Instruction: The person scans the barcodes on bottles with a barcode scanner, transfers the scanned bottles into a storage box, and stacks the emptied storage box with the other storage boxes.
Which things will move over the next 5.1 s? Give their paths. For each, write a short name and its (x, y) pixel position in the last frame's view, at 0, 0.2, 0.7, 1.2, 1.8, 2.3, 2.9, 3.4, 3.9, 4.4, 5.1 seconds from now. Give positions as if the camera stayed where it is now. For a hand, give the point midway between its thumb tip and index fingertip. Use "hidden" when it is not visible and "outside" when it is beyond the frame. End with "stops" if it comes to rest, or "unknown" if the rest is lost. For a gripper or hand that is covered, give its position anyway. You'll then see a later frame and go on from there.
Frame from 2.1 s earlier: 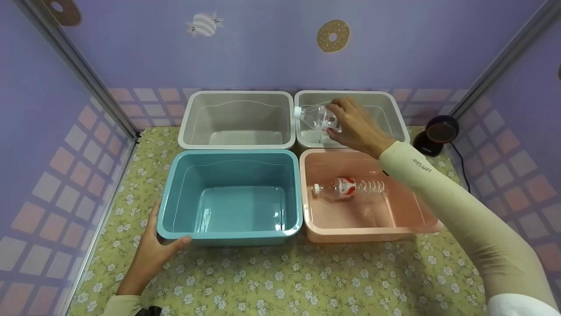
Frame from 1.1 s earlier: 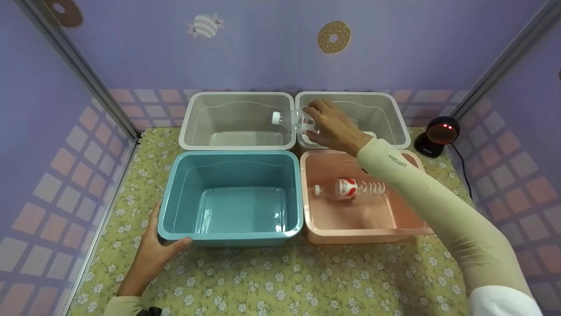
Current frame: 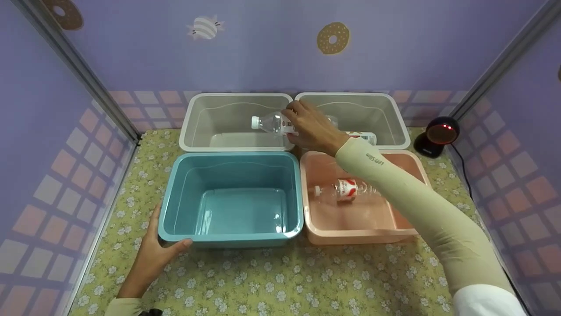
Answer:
clear plastic bottle with red and white label: (294, 125) (291, 125) (285, 124) (277, 124) (266, 126) (260, 127) (254, 126) (252, 127) (251, 127) (249, 127) (252, 134)
right hand: (282, 120) (279, 121) (271, 121) (263, 121) (253, 123) (246, 125) (241, 124) (240, 124) (239, 124) (237, 125) (241, 130)

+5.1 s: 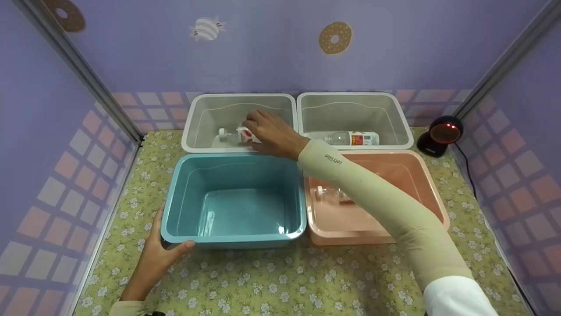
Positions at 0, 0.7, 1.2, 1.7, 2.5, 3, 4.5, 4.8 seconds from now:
right hand: (243, 131) (269, 134) (290, 139) (311, 149) (335, 171) (340, 179) (343, 190) (341, 194)

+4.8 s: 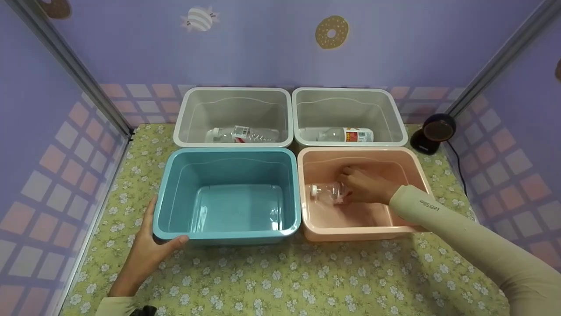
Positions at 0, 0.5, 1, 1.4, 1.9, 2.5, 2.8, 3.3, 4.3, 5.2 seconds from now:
clear plastic bottle with red and white label: (347, 191) (348, 194) (348, 193) (348, 188) (351, 184) (361, 169) (365, 163) (377, 155) (411, 143) (427, 140)
right hand: (335, 190) (337, 193) (337, 191) (338, 188) (333, 179) (349, 166) (357, 162) (367, 150) (398, 135) (420, 132)

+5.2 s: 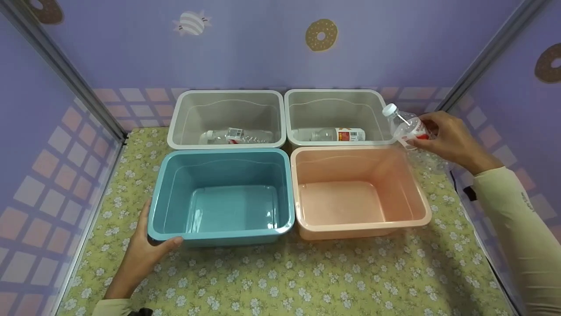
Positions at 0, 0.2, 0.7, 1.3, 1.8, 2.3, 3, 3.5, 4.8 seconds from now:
clear plastic bottle with red and white label: (415, 138) (418, 138) (420, 137) (422, 139) (425, 141) (430, 141) (435, 143) (440, 144) (437, 139)
right hand: (409, 130) (411, 130) (413, 130) (416, 132) (419, 133) (427, 133) (432, 139) (438, 141) (434, 136)

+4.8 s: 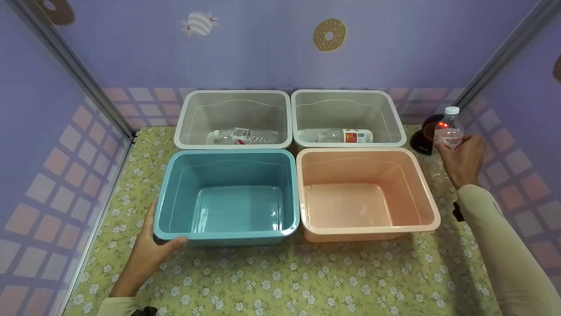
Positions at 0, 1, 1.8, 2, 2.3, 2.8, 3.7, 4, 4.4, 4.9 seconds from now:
clear plastic bottle with red and white label: (447, 142) (446, 141) (445, 143) (443, 142) (439, 142) (438, 138) (431, 127) (425, 123) (418, 122) (405, 120)
right hand: (444, 138) (445, 135) (450, 135) (447, 137) (440, 140) (438, 135) (434, 119) (426, 115) (416, 114) (399, 113)

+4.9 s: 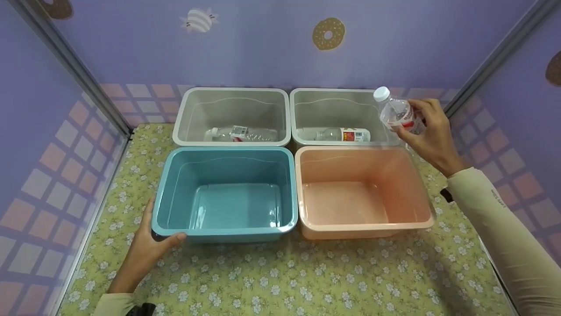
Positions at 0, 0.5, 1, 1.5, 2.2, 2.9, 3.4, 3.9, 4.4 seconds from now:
clear plastic bottle with red and white label: (402, 118) (386, 115) (367, 117) (348, 116) (331, 120) (315, 120) (302, 119) (292, 119) (278, 116)
right hand: (397, 112) (382, 113) (364, 114) (345, 114) (325, 117) (307, 118) (293, 118) (284, 117) (270, 113)

